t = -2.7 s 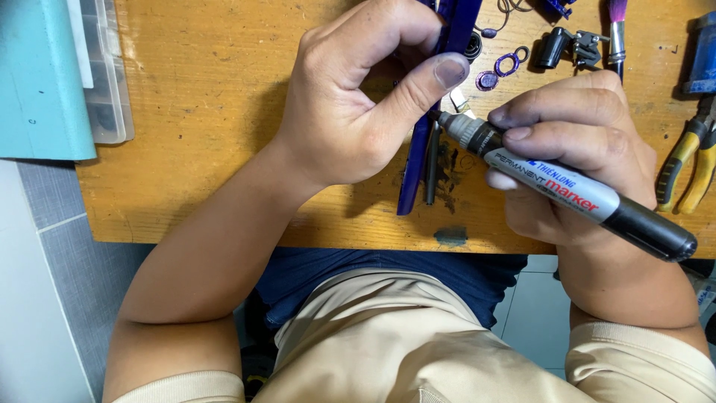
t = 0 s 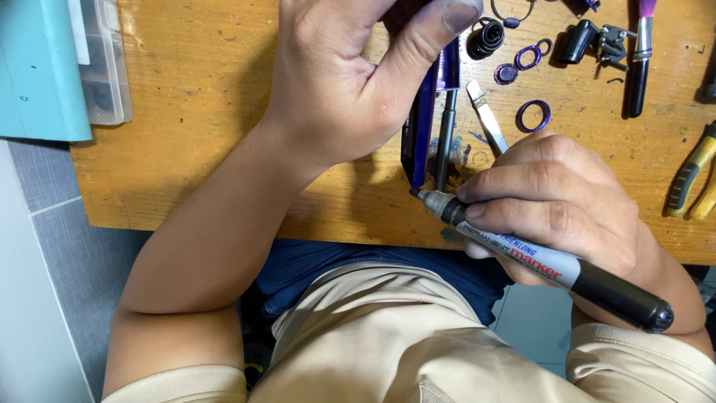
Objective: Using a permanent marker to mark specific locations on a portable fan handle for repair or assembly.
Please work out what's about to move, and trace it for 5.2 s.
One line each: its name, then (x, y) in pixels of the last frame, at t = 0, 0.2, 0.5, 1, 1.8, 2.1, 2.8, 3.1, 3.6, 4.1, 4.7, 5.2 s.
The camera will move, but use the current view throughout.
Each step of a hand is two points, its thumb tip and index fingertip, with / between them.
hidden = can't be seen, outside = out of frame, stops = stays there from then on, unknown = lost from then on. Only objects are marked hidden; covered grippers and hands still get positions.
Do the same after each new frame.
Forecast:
black and grey permanent marker: (539, 259) (550, 252) (557, 251) (573, 251) (592, 261) (571, 261) (549, 250) (596, 245) (564, 263) (570, 249) (554, 255) (542, 253)
purple fan front shell with grille and handle: hidden hidden (444, 70) (454, 74) (463, 81) (458, 80) (467, 87) (457, 77) (460, 74) (472, 86) stops
right hand: (476, 241)/(469, 213) (470, 239)/(474, 210) (478, 237)/(485, 209) (490, 235)/(502, 200) (514, 261)/(521, 213) (490, 250)/(499, 212) (483, 231)/(490, 192) (511, 228)/(537, 197) (481, 244)/(491, 214) (493, 221)/(510, 190) (482, 236)/(495, 194) (482, 221)/(499, 184)

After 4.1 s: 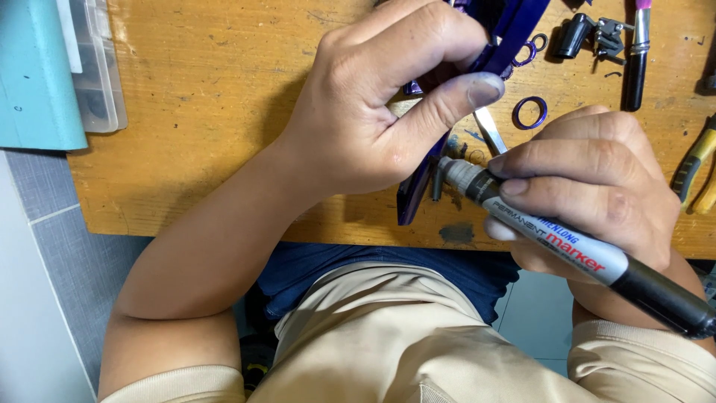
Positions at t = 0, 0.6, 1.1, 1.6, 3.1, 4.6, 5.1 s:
black and grey permanent marker: (568, 247) (551, 254) (540, 252) (673, 258) outside (695, 90) (628, 126)
purple fan front shell with grille and handle: (464, 84) (460, 84) (463, 87) (439, 57) (423, 40) (484, 137) (475, 171)
left hand: (496, 79)/(474, 67) (491, 78)/(453, 87) (496, 106)/(465, 111) (446, 39)/(408, 58) outside (461, 110)/(479, 23) (465, 190)/(487, 20)
right hand: (490, 220)/(506, 188) (479, 235)/(491, 193) (479, 219)/(495, 182) (586, 227)/(656, 195) (668, 169)/outside (622, 101)/(680, 47) (578, 107)/(620, 89)

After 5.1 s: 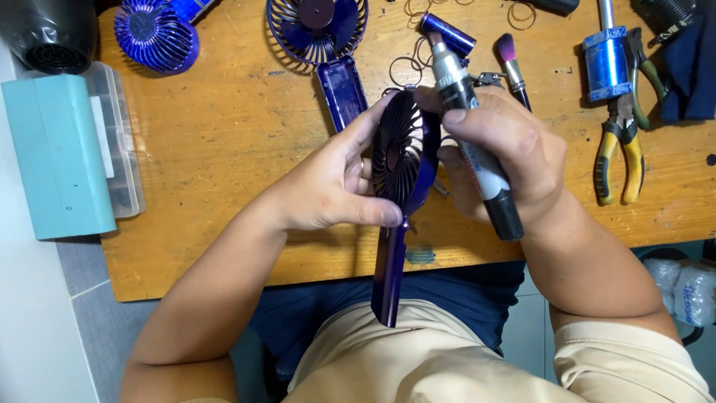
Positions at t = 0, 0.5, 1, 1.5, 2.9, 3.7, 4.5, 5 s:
black and grey permanent marker: (477, 146) (570, 175) (531, 213) (522, 228) (543, 197) (545, 222) (537, 229) (535, 227)
purple fan front shell with grille and handle: (398, 196) (393, 188) (381, 176) (371, 176) (369, 189) (368, 194) (366, 195) (365, 201)
left hand: (396, 212)/(393, 92) (408, 217)/(379, 71) (401, 200)/(367, 58) (391, 188)/(357, 62) (393, 204)/(370, 74) (391, 217)/(375, 76) (381, 221)/(377, 75) (378, 228)/(385, 83)
right hand: (447, 139)/(456, 124) (521, 185)/(533, 119) (491, 223)/(489, 170) (463, 233)/(472, 184) (481, 203)/(488, 152) (481, 226)/(491, 177) (476, 238)/(474, 193) (476, 230)/(478, 183)

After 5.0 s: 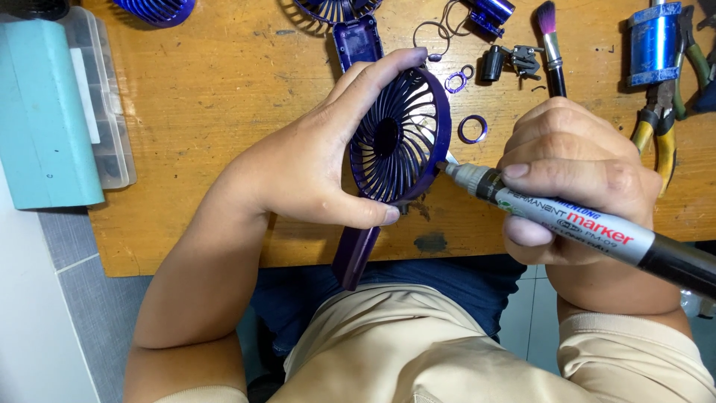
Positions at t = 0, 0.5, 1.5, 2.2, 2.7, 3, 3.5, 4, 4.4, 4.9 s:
black and grey permanent marker: (582, 227) (633, 174) (614, 194) (539, 93) (532, 127) (559, 117) (554, 114) (627, 39) (603, 66) (562, 171)
purple fan front shell with grille and handle: (383, 185) (386, 196) (388, 208) (412, 160) (418, 148) (430, 155) (449, 160) (490, 133) (413, 123) (380, 147)
left hand: (394, 215)/(414, 51) (388, 225)/(425, 67) (384, 242)/(439, 92) (418, 226)/(404, 56) (424, 189)/(420, 132) (428, 195)/(443, 175) (434, 187)/(448, 179) (423, 173)/(456, 134) (403, 136)/(390, 113) (351, 150)/(357, 125)
right hand: (512, 225)/(516, 173) (590, 193)/(572, 144) (557, 202)/(537, 152) (504, 119)/(500, 65) (481, 280)/(512, 100) (506, 257)/(541, 90) (495, 239)/(541, 92) (568, 199)/(631, 32) (563, 167)/(630, 3) (455, 196)/(551, 154)

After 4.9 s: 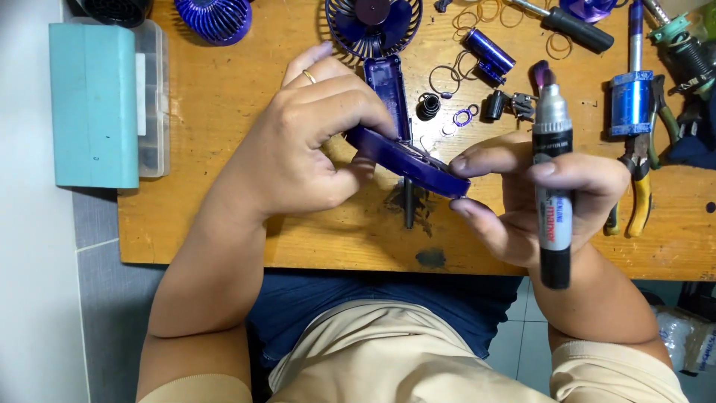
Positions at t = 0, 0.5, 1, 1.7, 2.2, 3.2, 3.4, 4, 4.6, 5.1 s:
black and grey permanent marker: (553, 190) (605, 189) (516, 189) (571, 198) (542, 195) (535, 220) (533, 226) (533, 251) (532, 241) (535, 248)
purple fan front shell with grille and handle: (403, 160) (435, 67) (387, 93) (396, 137) (405, 145) (410, 159) (409, 161) (412, 154) (416, 160) (417, 164)
left hand: (375, 163)/(386, 140) (420, 156)/(411, 160) (377, 113)/(397, 89) (385, 142)/(379, 146) (389, 148)/(393, 155) (394, 152)/(397, 162) (395, 153)/(393, 162) (391, 151)/(391, 157) (389, 153)/(400, 157) (388, 153)/(401, 157)
right hand: (462, 209)/(545, 175) (517, 161)/(595, 185) (455, 209)/(501, 185) (526, 199)/(532, 163) (494, 218)/(499, 167) (472, 225)/(480, 185) (471, 233)/(475, 192) (472, 259)/(468, 218) (465, 240)/(473, 200) (467, 246)/(477, 207)

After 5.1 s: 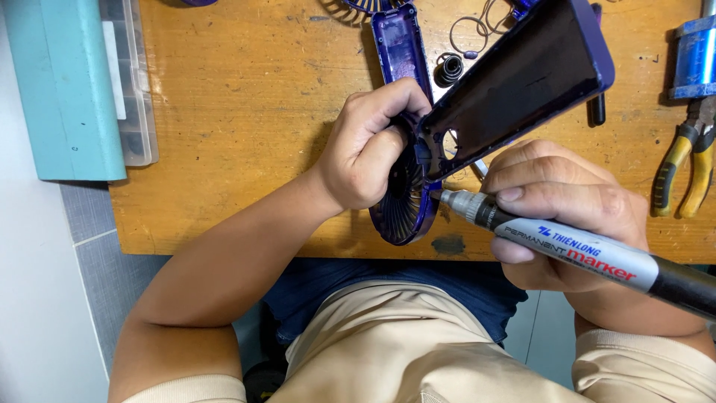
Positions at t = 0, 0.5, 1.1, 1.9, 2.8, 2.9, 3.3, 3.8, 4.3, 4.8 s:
black and grey permanent marker: (580, 251) (572, 268) (572, 263) (573, 247) (567, 279) (552, 287) (597, 252) (579, 244) (544, 280) (540, 278)
purple fan front shell with grille and handle: (434, 143) (431, 133) (432, 130) (440, 131) (414, 111) (406, 105) (400, 90) (407, 89) (401, 88) (396, 87)
left hand: (399, 131)/(415, 136) (397, 122)/(408, 129) (394, 121)/(408, 126) (392, 120)/(410, 124) (395, 110)/(394, 121) (390, 99)/(394, 111) (370, 87)/(405, 67) (385, 93)/(417, 84) (372, 85)/(407, 61) (369, 80)/(398, 71)
right hand: (494, 245)/(508, 198) (493, 271)/(496, 220) (491, 249)/(506, 205) (495, 223)/(515, 187) (485, 271)/(486, 219) (481, 282)/(475, 227) (511, 233)/(539, 188) (482, 223)/(517, 186) (465, 254)/(486, 212) (469, 263)/(475, 219)

